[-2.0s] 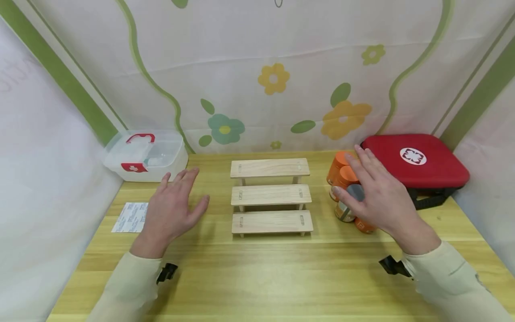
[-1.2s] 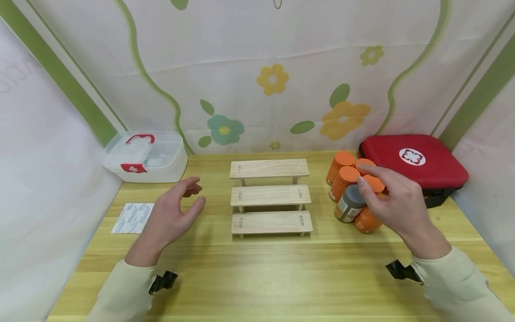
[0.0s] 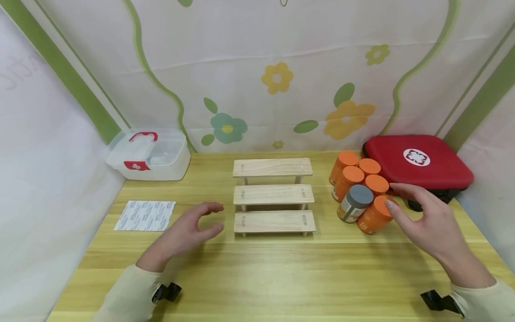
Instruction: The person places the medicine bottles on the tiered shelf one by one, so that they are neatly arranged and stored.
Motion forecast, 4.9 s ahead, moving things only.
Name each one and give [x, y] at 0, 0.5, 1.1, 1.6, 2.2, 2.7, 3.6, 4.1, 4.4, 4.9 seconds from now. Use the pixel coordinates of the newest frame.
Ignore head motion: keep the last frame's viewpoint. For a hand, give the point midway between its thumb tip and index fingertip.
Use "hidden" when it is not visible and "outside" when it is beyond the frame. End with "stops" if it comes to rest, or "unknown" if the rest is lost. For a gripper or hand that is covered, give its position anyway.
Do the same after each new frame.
orange medicine bottle: [376, 215] [376, 215] [376, 214] [376, 214] [377, 214] [384, 212] [397, 207] [385, 200] [375, 193] [360, 184]
left hand: [222, 218] [233, 223] stops
right hand: [392, 196] [392, 208] [387, 213] [388, 215] [390, 216] [399, 213] [414, 207] [401, 198] [390, 190] [374, 183]

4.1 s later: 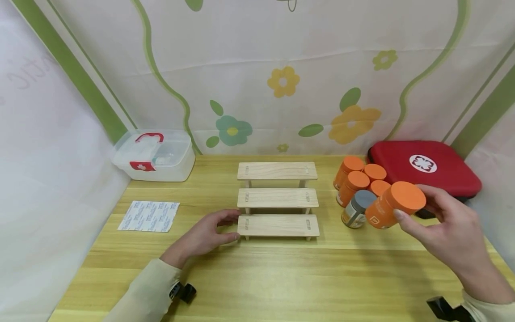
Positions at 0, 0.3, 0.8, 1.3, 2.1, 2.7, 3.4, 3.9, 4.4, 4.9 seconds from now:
orange medicine bottle: [395, 205] [386, 199] [371, 190] [356, 183] [330, 176] [307, 168] [285, 155] [271, 153] [259, 152] [250, 152]
right hand: [407, 204] [397, 196] [380, 188] [366, 181] [337, 172] [311, 164] [288, 149] [272, 146] [259, 144] [249, 144]

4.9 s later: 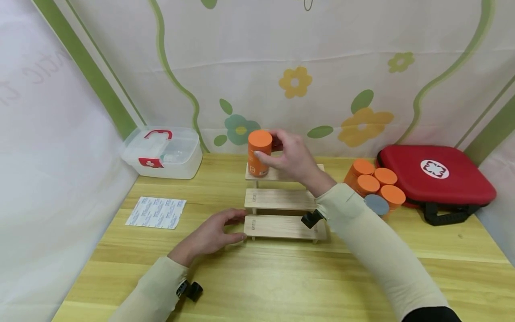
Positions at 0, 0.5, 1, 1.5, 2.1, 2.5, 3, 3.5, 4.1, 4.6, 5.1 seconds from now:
right hand: [259, 145] [256, 145] [260, 146] [274, 149] [291, 151] [304, 155] [324, 162] [339, 171] [357, 183] [373, 193] [391, 203]

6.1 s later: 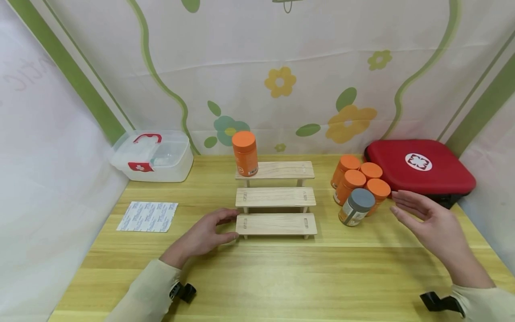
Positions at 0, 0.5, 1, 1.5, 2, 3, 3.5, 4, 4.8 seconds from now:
orange medicine bottle: [377, 191] [377, 191] [378, 191] [378, 190] [380, 192] [392, 189] [396, 180] [391, 171] [367, 165]
right hand: [398, 202] [388, 197] [380, 196] [381, 195] [385, 194] [401, 187] [407, 177] [402, 167] [377, 162]

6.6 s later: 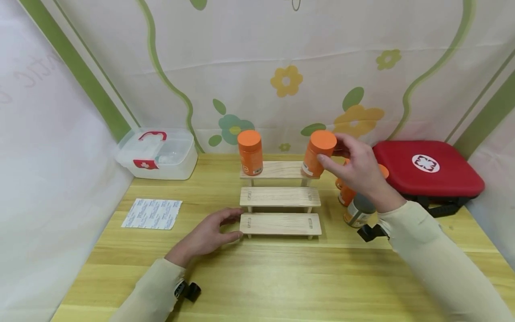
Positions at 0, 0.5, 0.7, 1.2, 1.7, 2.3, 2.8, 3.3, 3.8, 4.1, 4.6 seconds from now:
orange medicine bottle: [319, 153] [311, 152] stops
right hand: [324, 149] [315, 146] [313, 147] [310, 147] [316, 147] [332, 155] [347, 163] [362, 176] [376, 188] [383, 195] [382, 204]

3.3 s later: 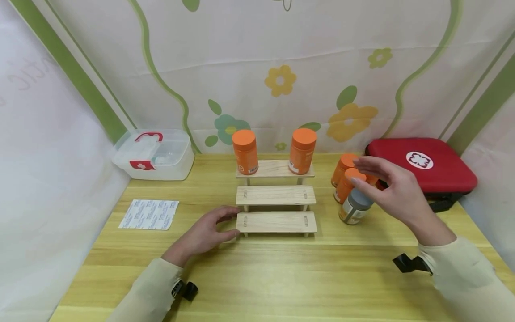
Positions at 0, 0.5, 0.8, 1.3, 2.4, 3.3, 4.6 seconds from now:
right hand: [356, 173] [370, 185] [377, 192] [375, 201] [365, 202] stops

